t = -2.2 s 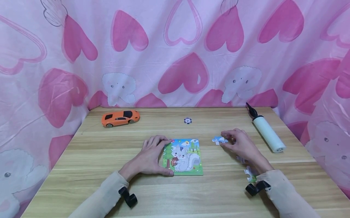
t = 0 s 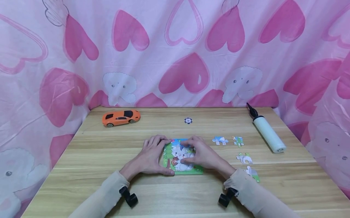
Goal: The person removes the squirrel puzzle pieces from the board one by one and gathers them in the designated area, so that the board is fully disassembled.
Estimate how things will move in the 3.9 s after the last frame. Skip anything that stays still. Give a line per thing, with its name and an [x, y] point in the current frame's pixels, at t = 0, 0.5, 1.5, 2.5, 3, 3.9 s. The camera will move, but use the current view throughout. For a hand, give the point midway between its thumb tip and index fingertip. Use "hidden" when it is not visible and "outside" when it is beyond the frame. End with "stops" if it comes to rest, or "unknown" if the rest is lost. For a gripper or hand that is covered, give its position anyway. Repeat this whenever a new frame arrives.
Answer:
white squirrel face puzzle piece: [183, 153] [183, 153] [183, 153] [183, 151] [191, 140] [219, 123]
right hand: [181, 153] [180, 155] [181, 154] [184, 151] [192, 139] [221, 122]

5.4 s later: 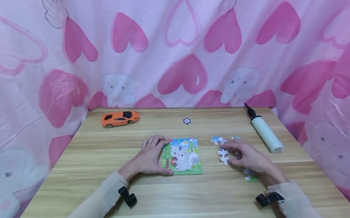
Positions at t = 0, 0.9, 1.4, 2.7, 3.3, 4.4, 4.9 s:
right hand: [225, 154] [224, 154] [224, 153] [185, 157] [182, 166] [183, 167] [184, 164]

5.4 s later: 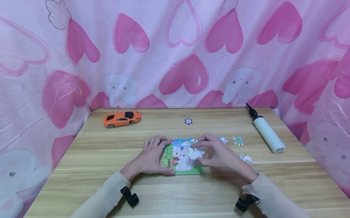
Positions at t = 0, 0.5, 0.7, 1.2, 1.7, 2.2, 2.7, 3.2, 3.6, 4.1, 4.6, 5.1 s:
white squirrel body puzzle piece: [196, 154] [215, 145] [221, 144] [227, 160] [230, 173] [231, 175] [231, 175] [234, 175] stops
right hand: [195, 155] [215, 145] [222, 146] [228, 160] [230, 175] [230, 177] [230, 176] [226, 153] [207, 139] [184, 131] [175, 142] [172, 149]

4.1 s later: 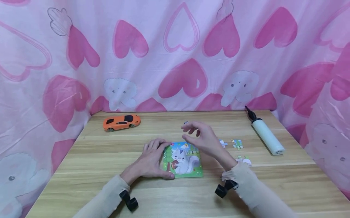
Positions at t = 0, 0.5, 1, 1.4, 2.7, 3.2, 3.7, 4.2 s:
right hand: [182, 134] [174, 145] [171, 152] [171, 152] [174, 154] [175, 155] [174, 150] [176, 149]

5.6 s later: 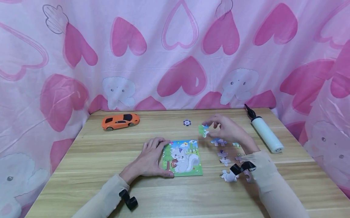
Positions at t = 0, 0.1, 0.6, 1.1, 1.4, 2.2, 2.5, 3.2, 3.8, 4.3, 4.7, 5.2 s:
green and blue treetop corner puzzle piece: [204, 130] [204, 131] [204, 139] [204, 142] stops
right hand: [206, 130] [207, 131] [206, 140] [206, 143] [206, 143] [202, 136] [193, 131] [172, 151] [171, 159] stops

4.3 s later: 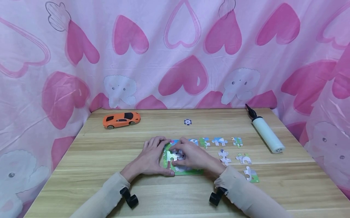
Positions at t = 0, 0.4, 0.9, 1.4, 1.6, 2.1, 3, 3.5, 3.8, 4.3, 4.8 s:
green and white tree edge puzzle piece: [172, 154] [172, 153] [172, 153] [174, 149] [181, 140] [199, 122] [212, 119] [213, 133] [211, 148] [209, 155] [210, 155]
right hand: [171, 158] [170, 158] [170, 157] [174, 150] [180, 142] [198, 124] [212, 122] [212, 136] [210, 150] [208, 156] [208, 156]

